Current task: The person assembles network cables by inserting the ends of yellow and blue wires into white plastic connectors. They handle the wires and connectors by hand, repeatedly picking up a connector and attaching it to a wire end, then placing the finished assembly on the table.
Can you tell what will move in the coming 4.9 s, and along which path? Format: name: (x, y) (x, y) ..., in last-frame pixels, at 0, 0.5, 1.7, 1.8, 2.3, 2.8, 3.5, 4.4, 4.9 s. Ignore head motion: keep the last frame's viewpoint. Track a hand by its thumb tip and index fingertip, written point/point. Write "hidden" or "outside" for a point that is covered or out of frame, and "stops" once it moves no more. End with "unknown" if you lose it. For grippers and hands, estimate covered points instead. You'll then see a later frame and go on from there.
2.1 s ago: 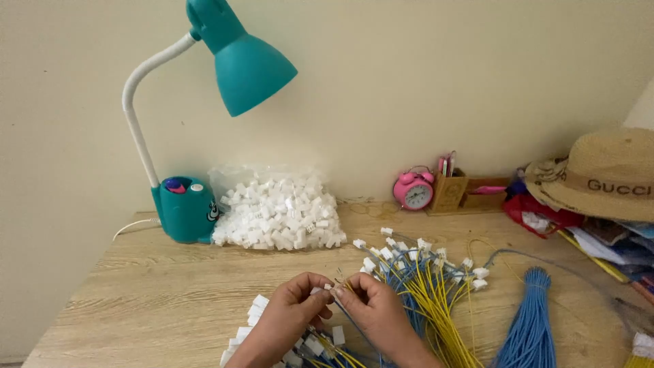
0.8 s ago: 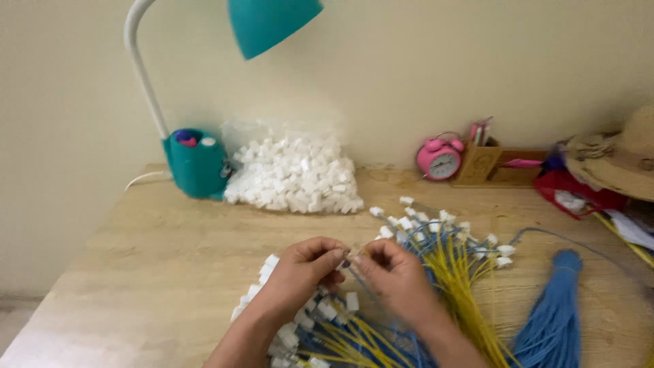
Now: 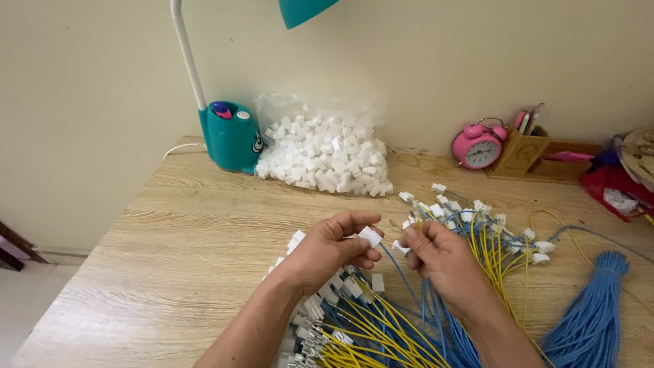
small bunch of yellow wires: (422, 231) (410, 236) (425, 242) (425, 242) (426, 241) (428, 239) (422, 245) (413, 251) (414, 246)
left hand: (369, 243)/(379, 221) (379, 237)/(377, 238) (366, 232)/(367, 221) (366, 233)/(367, 222) (368, 234)/(366, 223) (369, 235)/(367, 222) (369, 233)/(367, 224) (373, 239)/(373, 227) (370, 232)/(374, 221)
right hand: (407, 230)/(403, 243) (396, 236)/(392, 250) (398, 243)/(412, 258) (399, 243)/(417, 259) (401, 244)/(413, 257) (399, 244)/(415, 259) (399, 246)/(410, 260) (391, 249)/(400, 258) (395, 243)/(405, 262)

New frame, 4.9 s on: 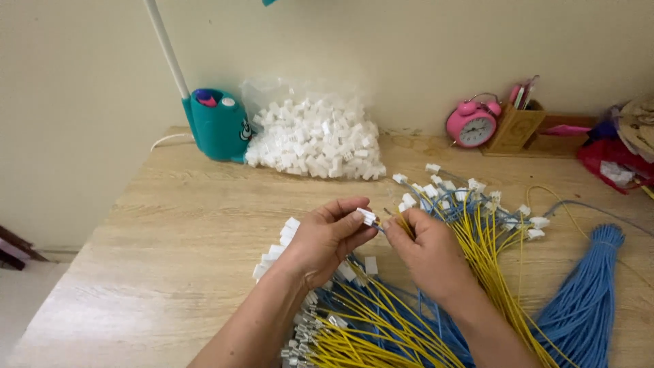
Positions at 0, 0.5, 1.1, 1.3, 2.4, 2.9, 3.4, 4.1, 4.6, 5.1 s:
white connector with blue wire: (367, 217) (389, 232) stops
small bunch of yellow wires: (406, 227) (476, 197) (395, 237) (397, 249) (401, 251) (389, 277) (381, 288) (408, 254) (408, 246) (424, 252)
left hand: (361, 215)/(365, 203) (352, 216)/(357, 206) (373, 292)/(388, 280) (355, 285)/(374, 265) (367, 259)/(367, 224) (341, 245)/(354, 219) (337, 246)/(353, 226) (380, 231)/(382, 230) (381, 246)/(384, 243) (383, 233)/(364, 204)
right hand: (387, 224)/(397, 243) (461, 200)/(463, 215) (387, 253)/(385, 261) (377, 279)/(385, 275) (399, 270)/(405, 265) (363, 311)/(384, 300) (361, 313)/(379, 316) (394, 262)/(400, 265) (399, 254)/(404, 260) (413, 263)/(402, 257)

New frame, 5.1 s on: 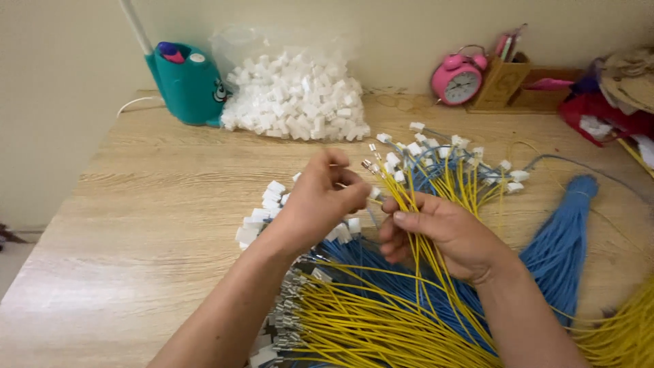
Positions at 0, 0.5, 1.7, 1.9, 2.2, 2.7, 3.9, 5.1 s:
small bunch of yellow wires: (408, 206) (405, 217) (426, 222) (435, 226) (431, 223) (438, 226) (438, 218) (439, 208)
left hand: (367, 190)/(347, 162) (368, 218)/(396, 197) (416, 249)/(414, 242) (429, 243)/(420, 236) (445, 252)/(423, 249) (429, 267)/(432, 252) (428, 232)/(427, 242) (386, 218)/(388, 228)
right hand: (396, 218)/(386, 213) (406, 207)/(376, 214) (409, 192)/(395, 194) (423, 185)/(409, 193) (421, 191)/(401, 198) (424, 185)/(422, 204) (435, 186)/(405, 194) (410, 200)/(404, 218)

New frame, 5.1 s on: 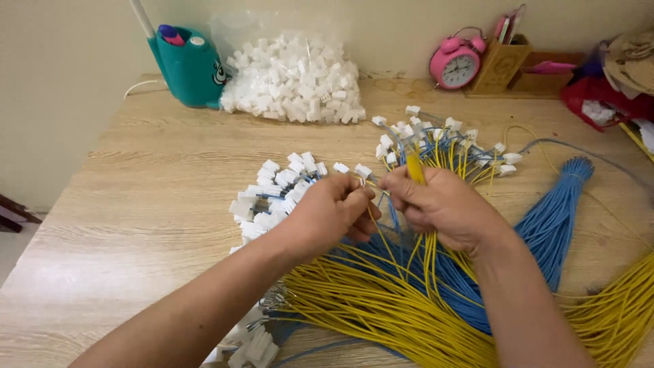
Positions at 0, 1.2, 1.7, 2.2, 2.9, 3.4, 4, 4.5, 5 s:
small bunch of yellow wires: (418, 182) (379, 198) (382, 197) (376, 196) (420, 211) (430, 227) (437, 219) (397, 217) (400, 224)
white connector with blue wire: (344, 202) (344, 202) (344, 202) (344, 202) (344, 202) (344, 202) (314, 210) (317, 204) (311, 226)
left hand: (368, 192)/(372, 203) (331, 246)/(334, 245) (356, 224)/(351, 214) (344, 203)/(346, 181) (323, 166)/(324, 162) (355, 212)/(343, 208) (325, 219)/(310, 213) (322, 214)/(324, 198) (299, 210)/(300, 204)
right hand: (391, 174)/(385, 192) (360, 209)/(364, 219) (364, 208)/(348, 197) (361, 205)/(367, 216) (402, 241)/(401, 243) (408, 258)/(407, 258) (413, 242)/(412, 242) (369, 245)/(373, 246) (380, 251)/(381, 250)

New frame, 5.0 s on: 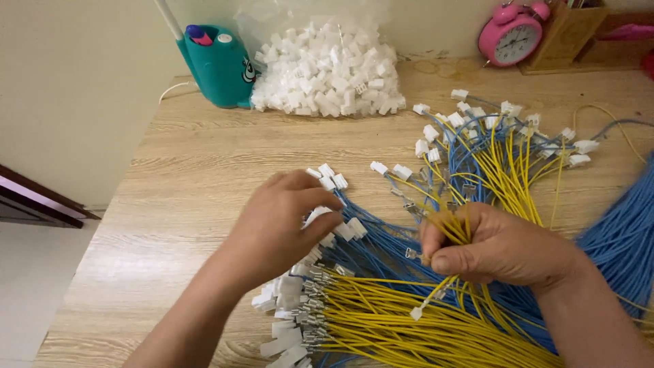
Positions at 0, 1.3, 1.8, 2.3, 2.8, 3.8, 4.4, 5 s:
small bunch of yellow wires: (456, 231) (462, 223) (462, 198) (465, 203) (466, 202) (458, 194) (459, 205) (461, 207)
left hand: (341, 217)/(341, 210) (346, 186)/(353, 177) (387, 165)/(396, 151) (386, 172)/(402, 165) (387, 170)/(400, 166) (386, 170)/(398, 168) (387, 170)/(397, 167) (388, 171)/(398, 173)
right hand: (433, 262)/(434, 259) (432, 251)/(435, 250) (430, 207)/(433, 209) (429, 211)/(435, 208) (429, 211)/(433, 209) (438, 199)/(435, 212) (426, 214)/(432, 219) (425, 213)/(435, 216)

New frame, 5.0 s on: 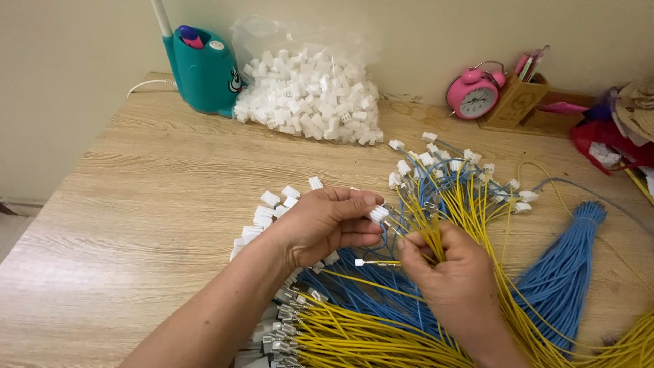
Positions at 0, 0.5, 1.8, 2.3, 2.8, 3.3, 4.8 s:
small bunch of yellow wires: (434, 241) (429, 240) (420, 229) (423, 231) (426, 228) (425, 241) (412, 229)
white connector with blue wire: (378, 215) (384, 218) (392, 223) hidden hidden hidden hidden
left hand: (372, 201)/(379, 203) (381, 205)/(381, 204) (386, 211)/(388, 208) (377, 204)/(381, 185) (381, 216)/(387, 209) (344, 282)/(344, 273) unknown
right hand: (402, 244)/(410, 247) (403, 242)/(418, 256) (401, 233)/(393, 225) (405, 239)/(407, 242) (409, 238)/(418, 249) (393, 255)/(401, 259) (390, 231)/(392, 233)

